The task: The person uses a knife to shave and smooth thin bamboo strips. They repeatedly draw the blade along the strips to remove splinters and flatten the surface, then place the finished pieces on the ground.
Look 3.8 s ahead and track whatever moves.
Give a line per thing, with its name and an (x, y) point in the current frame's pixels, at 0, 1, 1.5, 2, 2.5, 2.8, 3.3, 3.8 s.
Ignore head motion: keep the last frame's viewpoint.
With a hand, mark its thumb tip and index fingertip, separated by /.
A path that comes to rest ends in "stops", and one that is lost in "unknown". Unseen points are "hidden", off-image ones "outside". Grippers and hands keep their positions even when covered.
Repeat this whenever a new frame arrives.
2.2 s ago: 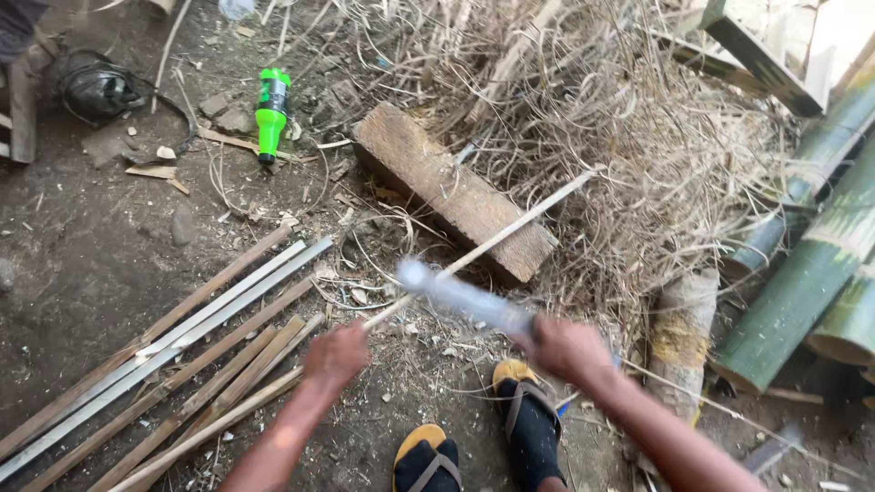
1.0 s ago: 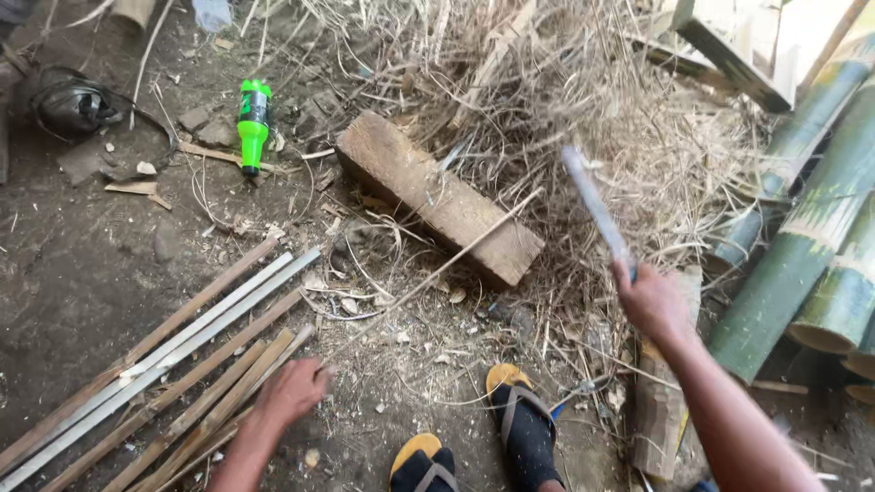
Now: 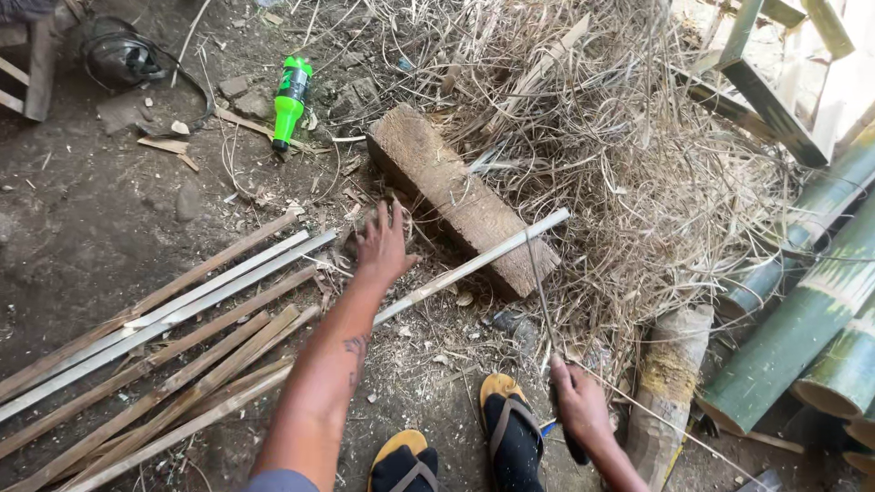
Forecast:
long knife with dark handle: (550, 328) (561, 374) (555, 373) (578, 370) (495, 384) (473, 368) (458, 356) (436, 362)
thin pale bamboo strip: (369, 323) (291, 367) (352, 363) (475, 273) (406, 123) (209, 164) (198, 235) (185, 260)
left hand: (413, 257)/(393, 198) (297, 376)/(300, 358) (354, 375)/(346, 372) (516, 257)/(505, 285) (468, 166)/(480, 192) (388, 243)/(403, 259) (338, 262)/(367, 275) (352, 256)/(368, 295)
right hand: (558, 361)/(555, 393) (594, 439)/(622, 443) (541, 404)/(538, 422) (523, 425)/(524, 422) (473, 424)/(481, 435) (463, 426)/(474, 431) (451, 414)/(448, 426) (439, 419)/(439, 422)

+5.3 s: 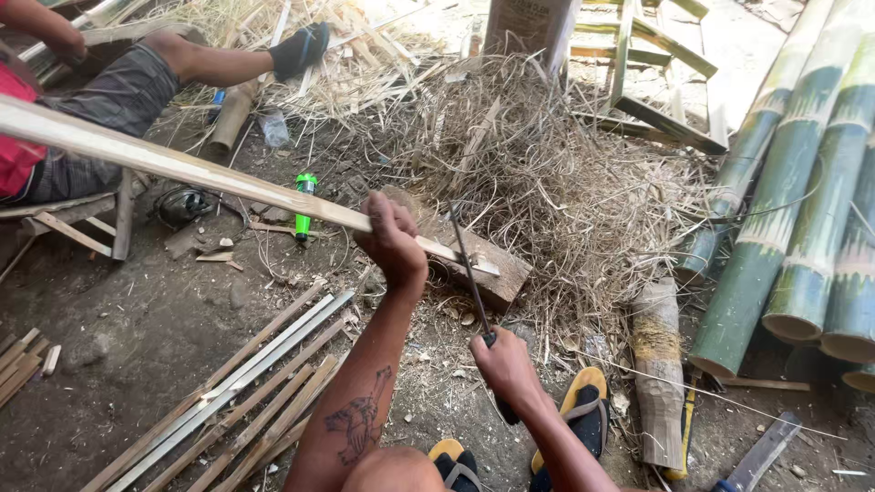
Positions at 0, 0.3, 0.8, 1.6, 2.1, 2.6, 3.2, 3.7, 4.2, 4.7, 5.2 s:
long knife with dark handle: (477, 301) (507, 312) (478, 298) (464, 292) (464, 304) (500, 312) (492, 316) (493, 312) (485, 317) (510, 301) (506, 306)
thin pale bamboo strip: (246, 186) (261, 195) (269, 189) (247, 191) (260, 188) (269, 188) (272, 177) (274, 164) (286, 153) (279, 137) (287, 144)
left hand: (373, 192)/(395, 223) (376, 197)/(393, 225) (346, 181)/(365, 215) (346, 185)/(371, 216) (341, 185)/(368, 209) (344, 204)/(357, 204) (362, 196)/(369, 184) (404, 209)/(421, 223) (393, 197)/(406, 205) (394, 198)/(411, 213) (386, 183)/(406, 212)
right hand: (477, 342)/(478, 355) (502, 349)/(507, 359) (485, 344)/(487, 356) (481, 350)/(481, 359) (481, 354)/(481, 357) (498, 355)/(512, 351) (503, 357)/(512, 359) (495, 383)/(506, 380) (490, 361)/(500, 346) (507, 356)/(521, 346) (503, 358)/(514, 333)

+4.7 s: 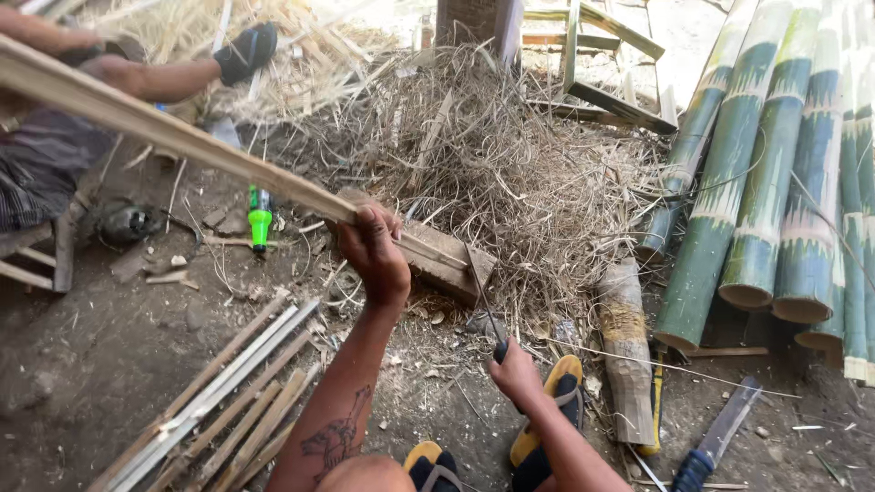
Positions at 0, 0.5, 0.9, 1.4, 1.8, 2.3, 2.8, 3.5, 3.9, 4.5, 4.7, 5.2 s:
long knife with dark handle: (488, 309) (484, 314) (483, 316) (469, 311) (446, 298) (472, 305) (478, 306) (475, 312) (484, 311) (390, 381) (359, 408) (374, 404)
thin pale bamboo strip: (232, 161) (246, 168) (260, 136) (292, 126) (275, 142) (276, 142) (258, 143) (222, 166) (170, 215) outside outside outside
left hand: (359, 216)/(378, 230) (349, 202)/(372, 229) (341, 200)/(375, 186) (377, 205)/(396, 224) (355, 188)/(372, 212) (343, 190)/(363, 214) (343, 189)/(367, 216) (340, 210)/(366, 233) (385, 243)/(386, 248) (274, 438)/(270, 438) outside outside
right hand: (488, 364)/(502, 353) (484, 367)/(493, 341) (489, 368)/(497, 356) (485, 379)/(490, 361) (463, 366)/(469, 359) (486, 361)/(489, 347) (493, 358)/(497, 340) (483, 370)/(487, 357) (492, 368)/(505, 349) (417, 432)/(425, 406) (391, 457)/(399, 431) (413, 448)/(417, 416)

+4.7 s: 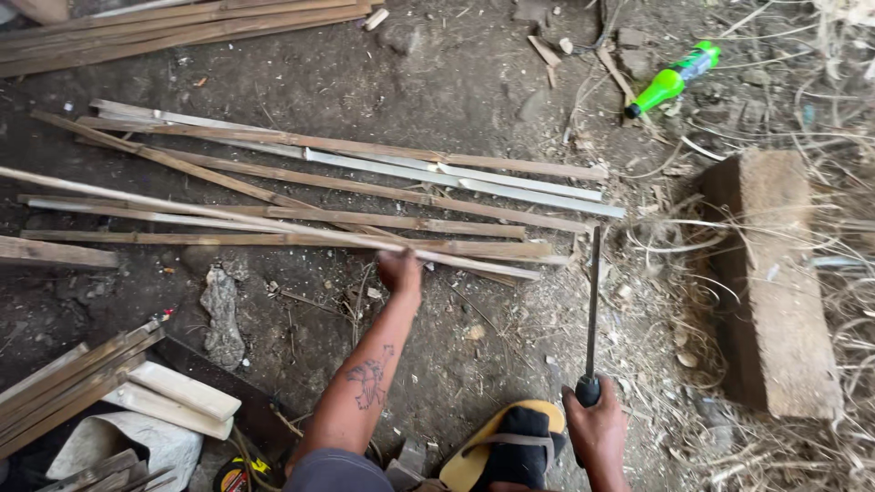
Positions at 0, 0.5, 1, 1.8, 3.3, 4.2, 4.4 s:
long knife with dark handle: (592, 335) (597, 344) (603, 337) outside (813, 452) (839, 432) (871, 454)
thin pale bamboo strip: (267, 223) (214, 171) (501, 247) stops
thin bamboo strip with brown side: (362, 187) (362, 187) (362, 187) (867, 304) (624, 296) (613, 273) (706, 320)
left hand: (412, 241)/(391, 247) (443, 270)/(439, 213) (443, 253)/(452, 239) (773, 406)/(810, 380) (556, 285)/(562, 277) (515, 257)/(516, 241) (655, 311)/(656, 307)
right hand: (567, 389)/(589, 384) (581, 405)/(608, 396) (594, 400)/(617, 399) outside (737, 477)/outside (765, 474)/(785, 491) (786, 481)/outside

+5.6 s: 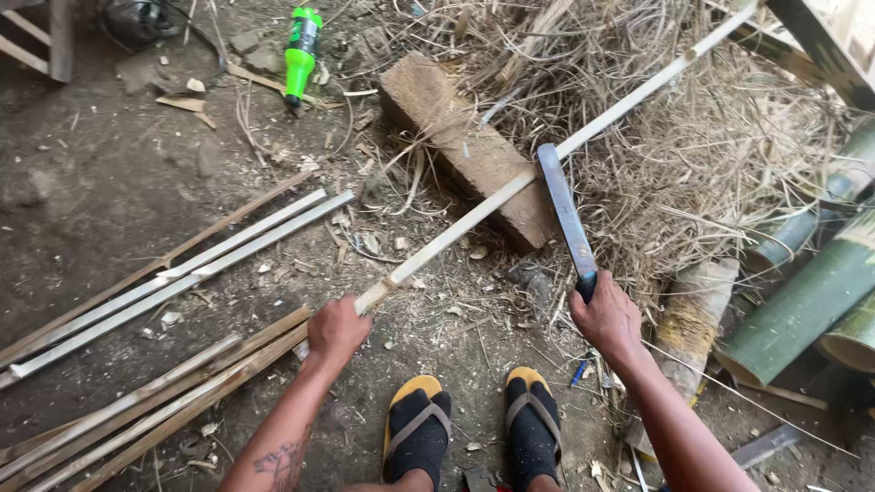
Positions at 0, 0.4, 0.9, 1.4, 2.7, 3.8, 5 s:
long knife with dark handle: (570, 225) (477, 283) (518, 263) (468, 292) (473, 239) (438, 305) (526, 227)
thin bamboo strip with brown side: (437, 246) (447, 253) (451, 251) (444, 259) (424, 247) (424, 272) (421, 254)
left hand: (373, 315)/(358, 307) (404, 306)/(394, 311) (367, 329)/(359, 331) (340, 338)/(334, 338) (364, 316)/(357, 312) (353, 326)/(344, 327) (322, 328)/(316, 333)
right hand: (574, 291)/(598, 290) (509, 332)/(535, 327) (537, 308)/(553, 326) (521, 314)/(544, 315) (498, 313)/(520, 313) (494, 317)/(511, 312) (541, 278)/(558, 298)

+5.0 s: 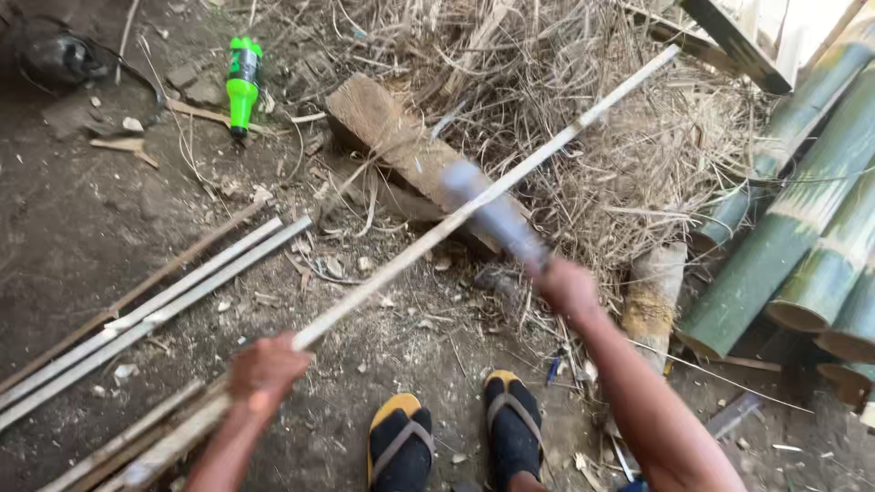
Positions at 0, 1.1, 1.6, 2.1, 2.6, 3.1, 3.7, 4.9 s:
long knife with dark handle: (503, 225) (418, 314) (479, 242) (516, 219) (485, 242) (421, 295) (492, 237) (626, 192)
thin bamboo strip with brown side: (403, 261) (394, 274) (386, 270) (384, 287) (366, 289) (366, 301) (343, 299) (324, 300)
left hand: (310, 345)/(303, 351) (324, 329)/(321, 338) (305, 337)/(298, 343) (374, 301)/(367, 306) (332, 321)/(325, 323) (324, 331)/(319, 337) (300, 337)/(290, 344) (233, 389)/(225, 371)
right hand: (523, 273)/(540, 292) (474, 319)/(492, 318) (509, 288)/(534, 296) (527, 264)/(544, 280) (509, 292)/(523, 301) (470, 318)/(497, 310) (513, 287)/(532, 300) (627, 241)/(644, 269)

